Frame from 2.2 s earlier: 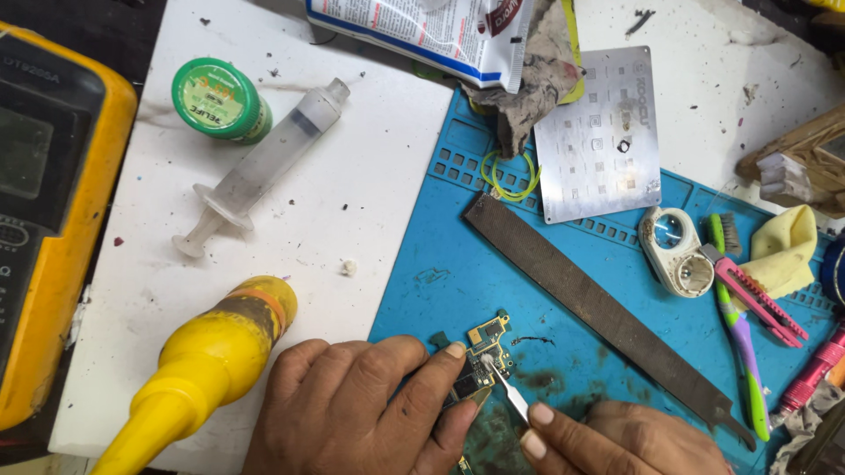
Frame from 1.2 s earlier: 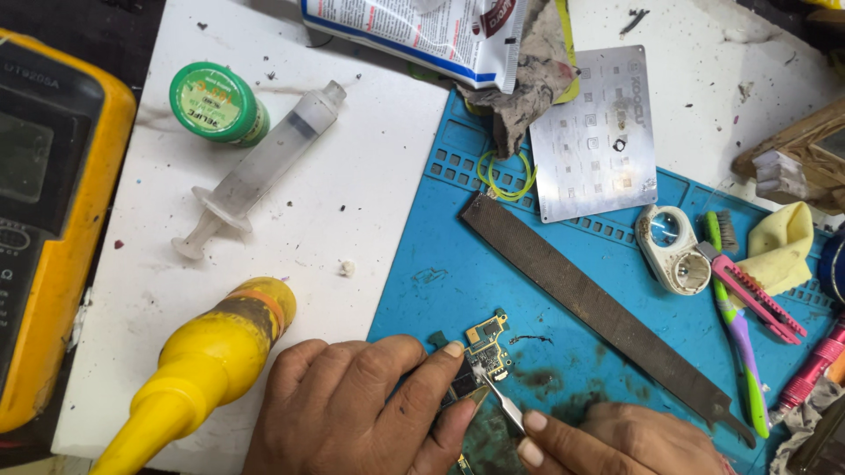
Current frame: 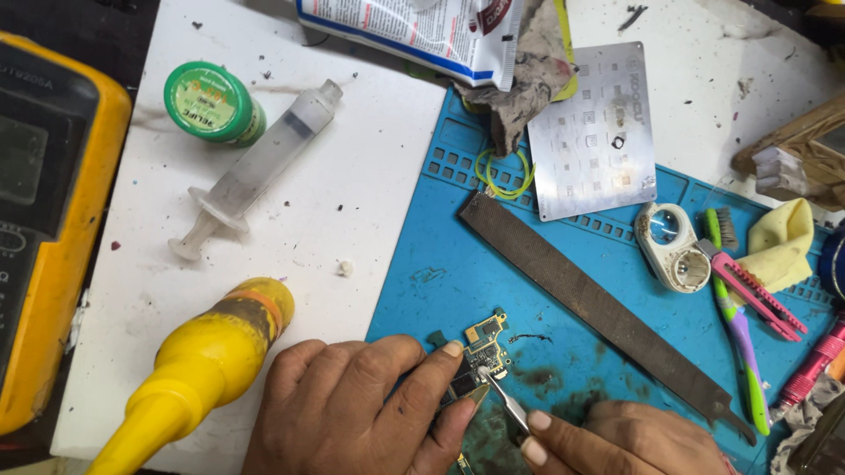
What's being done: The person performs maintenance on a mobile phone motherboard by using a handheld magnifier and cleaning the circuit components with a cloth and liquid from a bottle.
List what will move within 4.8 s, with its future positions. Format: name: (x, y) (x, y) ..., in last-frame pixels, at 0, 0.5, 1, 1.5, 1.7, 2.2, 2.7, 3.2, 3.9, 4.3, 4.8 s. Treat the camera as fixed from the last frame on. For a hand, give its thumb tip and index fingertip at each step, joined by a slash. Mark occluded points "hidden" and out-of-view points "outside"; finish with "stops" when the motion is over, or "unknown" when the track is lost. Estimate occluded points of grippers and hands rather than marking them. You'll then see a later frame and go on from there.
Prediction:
phone motherboard: (473, 367) (474, 367) (477, 368) (471, 370) (471, 373) (471, 373) (472, 375) (465, 374) (453, 396) (462, 397) (469, 415)
metal tweezers: (523, 420) (527, 416) (529, 415) (555, 422) (533, 423) (536, 417) (568, 438) (604, 423) (754, 312) (753, 307) (767, 288)
small cotton wad: (483, 372) (490, 366) (489, 362) (505, 364) (482, 362) (485, 359) (510, 379) (558, 313) hidden hidden hidden
left hand: (468, 407)/(448, 357) (468, 409)/(447, 357) (467, 411)/(449, 355) (465, 412)/(444, 347) (463, 417)/(445, 351) (462, 421)/(445, 352) (461, 418)/(444, 353) (465, 425)/(443, 355) (458, 466)/(444, 316) (449, 466)/(457, 327) outside/(466, 334)
right hand: (527, 443)/(546, 422) (529, 432)/(547, 416) (532, 440)/(548, 420) (558, 447)/(569, 433) (537, 428)/(541, 421) (546, 432)/(544, 420) (566, 432)/(585, 440) (577, 398)/(589, 376) (636, 336)/(763, 265) (649, 310)/(725, 263) (658, 298)/(710, 275)

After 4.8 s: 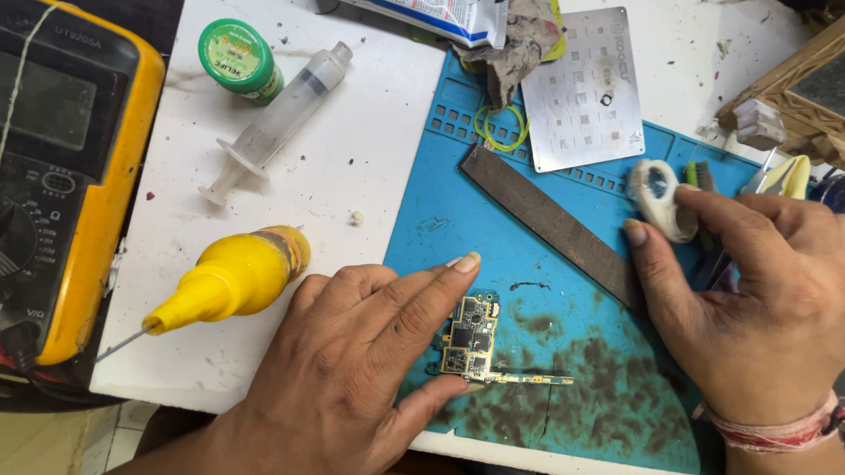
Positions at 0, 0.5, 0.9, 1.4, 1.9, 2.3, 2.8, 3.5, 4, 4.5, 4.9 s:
phone motherboard: (470, 338) (478, 332) (480, 339) (489, 310) (487, 307) (484, 309) (485, 311) (485, 310) (484, 315) (484, 297) (501, 299)
metal tweezers: (743, 211) (729, 229) (720, 244) (703, 244) (693, 240) (687, 242) (683, 251) (687, 247) (692, 240) (711, 221) (706, 215)
white handheld magnifier: (663, 201) (605, 254) (553, 323) (510, 344) (507, 341) (509, 342) (509, 347) (510, 342) (509, 343) (569, 316) (566, 310)
left hand: (459, 398)/(463, 260) (461, 389)/(462, 273) (466, 393)/(468, 281) (474, 382)/(468, 285) (479, 377)/(467, 281) (484, 377)/(467, 279) (485, 385)/(462, 282) (481, 380)/(462, 282) (474, 378)/(465, 287) (465, 371)/(449, 305) (479, 368)/(487, 297)
right hand: (645, 233)/(691, 206) (630, 278)/(652, 249) (547, 351)/(585, 311) (514, 369)/(537, 328) (517, 363)/(535, 322) (515, 365)/(538, 321) (519, 371)/(540, 327) (520, 369)/(542, 320) (515, 371)/(540, 324) (565, 349)/(603, 288) (568, 345)/(597, 286)

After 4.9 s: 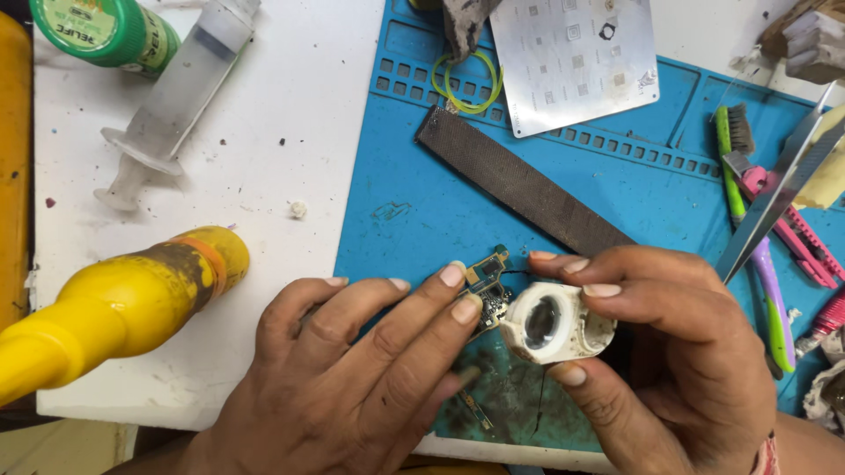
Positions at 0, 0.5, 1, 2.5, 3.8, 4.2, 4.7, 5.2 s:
phone motherboard: (485, 301) (465, 336) (471, 325) (470, 317) (458, 306) (457, 305) (456, 299) (448, 302)
metal tweezers: (770, 205) (767, 220) (743, 243) (733, 247) (732, 245) (738, 247) (747, 244) (812, 260)
white handheld magnifier: (560, 323) (550, 345) (498, 378) (504, 373) (495, 375) (490, 371) (486, 366) (517, 362)
left hand: (457, 380)/(463, 302) (465, 430)/(430, 313) (457, 393)/(443, 301) (456, 378)/(440, 299) (438, 359)/(427, 285) (437, 353)/(423, 282) (441, 358)/(423, 281) (444, 363)/(416, 289)
right hand: (562, 364)/(601, 298) (559, 389)/(603, 333) (507, 409)/(550, 374) (517, 397)/(555, 367) (511, 403)/(548, 371) (509, 401)/(544, 365) (509, 402)/(543, 367) (513, 394)/(565, 362)

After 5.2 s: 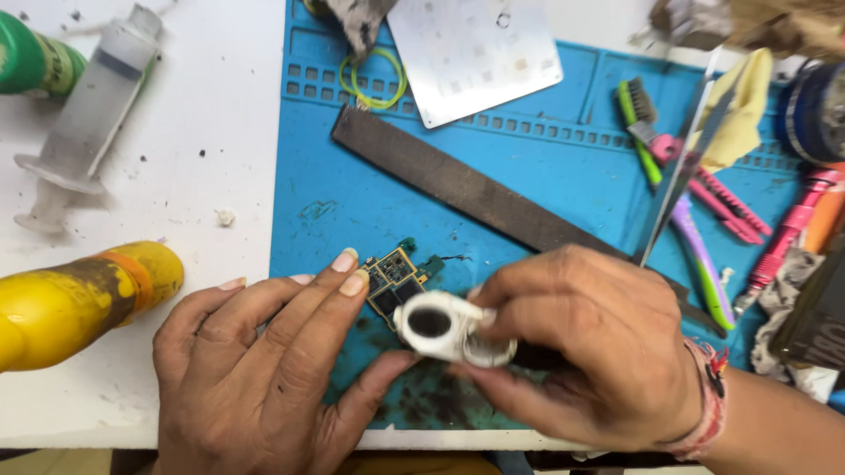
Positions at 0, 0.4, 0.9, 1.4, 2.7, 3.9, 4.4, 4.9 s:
phone motherboard: (396, 290) (402, 298) (399, 314) (397, 337) (387, 327) stops
metal tweezers: (677, 185) (741, 176) (752, 158) (797, 276) (731, 465) outside outside outside
white handheld magnifier: (454, 330) (452, 278) stops
pale yellow cloth: (733, 113) (733, 113) (733, 113) (733, 113) (733, 113) (733, 113) (733, 113) (785, 54)
left hand: (399, 349)/(352, 275) (392, 366)/(348, 288) (386, 398)/(334, 320) (384, 439)/(331, 362) (336, 414)/(298, 403) (327, 377)/(284, 405) (334, 373)/(291, 402) (339, 392)/(303, 392)
right hand: (458, 363)/(489, 317) (535, 274)/(603, 243) (748, 214)/(777, 237) (681, 246)/(725, 214) (702, 426)/(738, 408) outside outside outside

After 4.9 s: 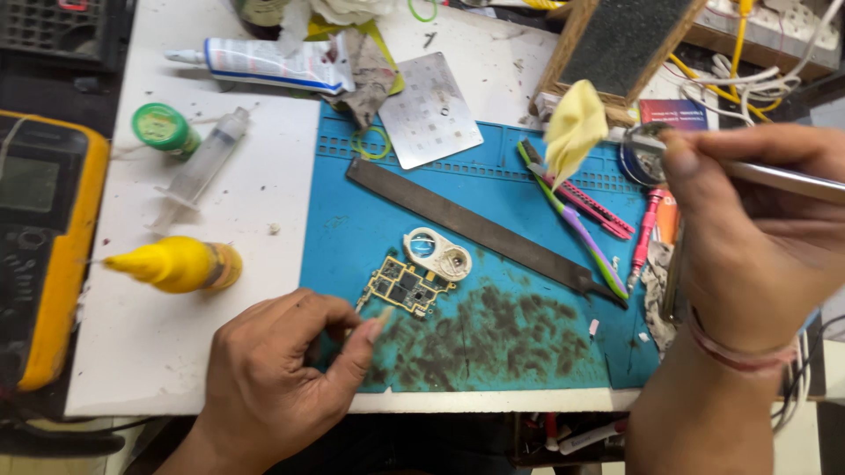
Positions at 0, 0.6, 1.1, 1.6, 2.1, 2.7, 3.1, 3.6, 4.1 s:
metal tweezers: (739, 168) (553, 322) (567, 304) (547, 307) (535, 320) (534, 282) (523, 292) (461, 317) (392, 355)
pale yellow cloth: (574, 129) (401, 362) (388, 340) (384, 322) (380, 327) (374, 349) (368, 335) (358, 338) (365, 345)
left hand: (374, 324)/(348, 331) (374, 379)/(384, 335) (354, 346)/(361, 331) (345, 365)/(327, 321) (380, 369)/(367, 351) (362, 399)/(339, 352) (384, 391)/(373, 363) (356, 360)/(337, 357) (363, 374)/(348, 358)
right hand: (673, 155)/(701, 151) (479, 339)/(485, 326) (497, 321)/(507, 296) (477, 331)/(475, 302) (472, 344)/(472, 325) (497, 305)/(495, 282) (473, 322)/(472, 300) (504, 285)/(557, 197) (425, 355)/(398, 323)

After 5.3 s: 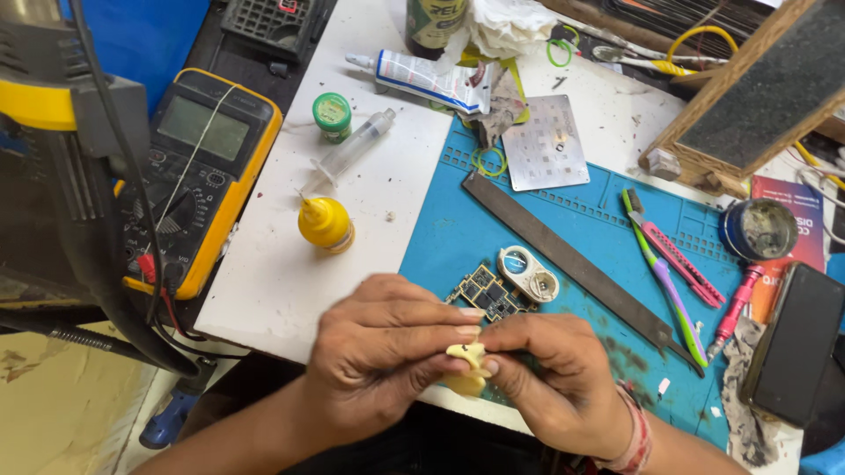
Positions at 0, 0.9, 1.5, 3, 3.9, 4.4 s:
metal tweezers: (470, 351) hidden hidden (595, 406) (714, 335) (656, 294)
pale yellow cloth: (466, 365) (569, 361) (596, 331) (615, 310) (628, 298) (602, 291)
yellow needle-tip bottle: (325, 223) (325, 223) (325, 223) (325, 223) (325, 223) (340, 249)
left hand: (464, 371)/(470, 337) (551, 376)/(562, 331) (556, 358)/(590, 304) outside/(612, 416) (408, 395)/(350, 376) (368, 261)/(334, 206)
right hand: (481, 361)/(476, 350) (576, 355)/(584, 334) (680, 339)/(695, 335) (614, 320)/(607, 267) (616, 300)/(580, 281) (617, 282)/(570, 287)

